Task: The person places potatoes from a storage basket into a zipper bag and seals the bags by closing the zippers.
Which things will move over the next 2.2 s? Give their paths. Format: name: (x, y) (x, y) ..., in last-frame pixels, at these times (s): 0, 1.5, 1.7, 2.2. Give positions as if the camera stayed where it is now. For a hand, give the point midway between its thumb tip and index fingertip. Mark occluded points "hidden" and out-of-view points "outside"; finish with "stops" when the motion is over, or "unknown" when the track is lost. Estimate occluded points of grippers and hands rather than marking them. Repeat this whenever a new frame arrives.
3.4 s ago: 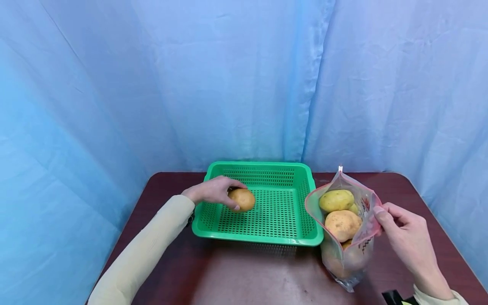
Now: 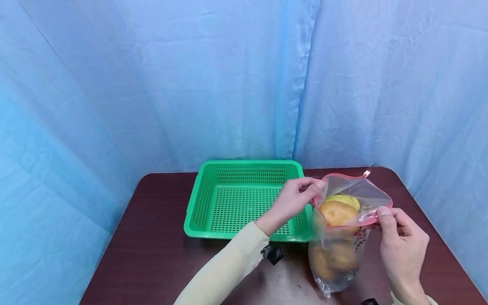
brown potato: (338, 217) (329, 225) (326, 230) (315, 234)
clear Toy Story zipper bag of potatoes: (340, 235) (339, 234) (340, 238) (335, 249)
left hand: (327, 185) (313, 232) (308, 234) (290, 219)
right hand: (381, 209) (383, 188) (395, 193) (399, 208)

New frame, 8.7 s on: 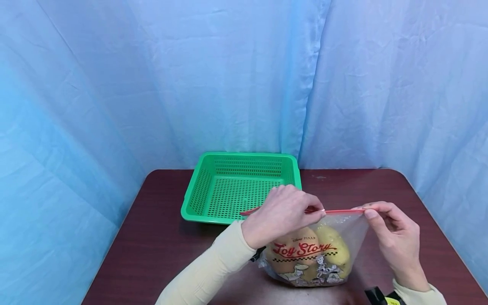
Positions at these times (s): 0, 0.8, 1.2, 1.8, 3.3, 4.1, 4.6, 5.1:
left hand: (325, 211) (317, 212) (314, 213) (309, 215) (299, 217) (292, 217) (288, 217) (284, 217)

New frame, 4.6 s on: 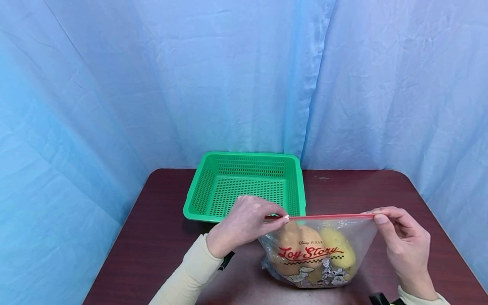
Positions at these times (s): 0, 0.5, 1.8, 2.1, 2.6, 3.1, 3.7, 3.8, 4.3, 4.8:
left hand: (291, 218) (286, 218) (279, 218) (278, 218) (275, 219) (270, 219) (266, 219) (265, 219) (260, 219) (257, 218)

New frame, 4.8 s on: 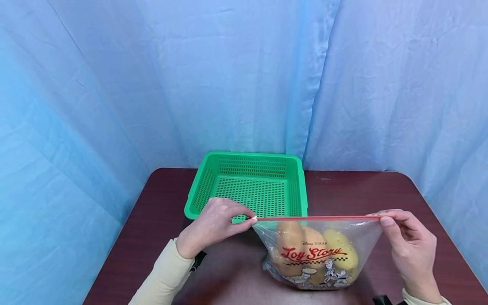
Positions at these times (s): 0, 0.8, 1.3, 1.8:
brown potato: (290, 235) (289, 235) (297, 231) (333, 212)
clear Toy Story zipper bag of potatoes: (315, 251) (315, 251) (322, 250) (361, 235)
left hand: (260, 219) (269, 218) (284, 220) (273, 204)
right hand: (384, 217) (355, 224) (351, 232) (396, 218)

